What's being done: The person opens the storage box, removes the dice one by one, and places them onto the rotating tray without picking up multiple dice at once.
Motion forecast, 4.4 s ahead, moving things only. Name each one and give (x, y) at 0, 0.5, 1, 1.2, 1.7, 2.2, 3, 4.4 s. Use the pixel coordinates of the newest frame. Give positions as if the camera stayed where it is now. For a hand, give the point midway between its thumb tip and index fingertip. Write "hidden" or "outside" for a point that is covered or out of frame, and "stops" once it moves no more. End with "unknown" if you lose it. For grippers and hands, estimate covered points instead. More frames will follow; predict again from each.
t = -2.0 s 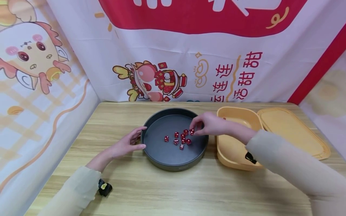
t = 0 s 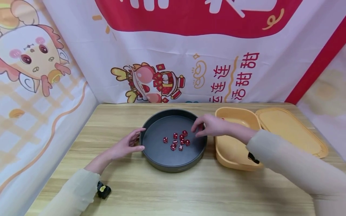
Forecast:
red die with white pips: (223, 119) hidden hidden hidden (222, 120) (219, 127) (223, 135) (192, 126)
right hand: (191, 134) (211, 126) (220, 124) (221, 125) (219, 123) (217, 129) (219, 137) (189, 128)

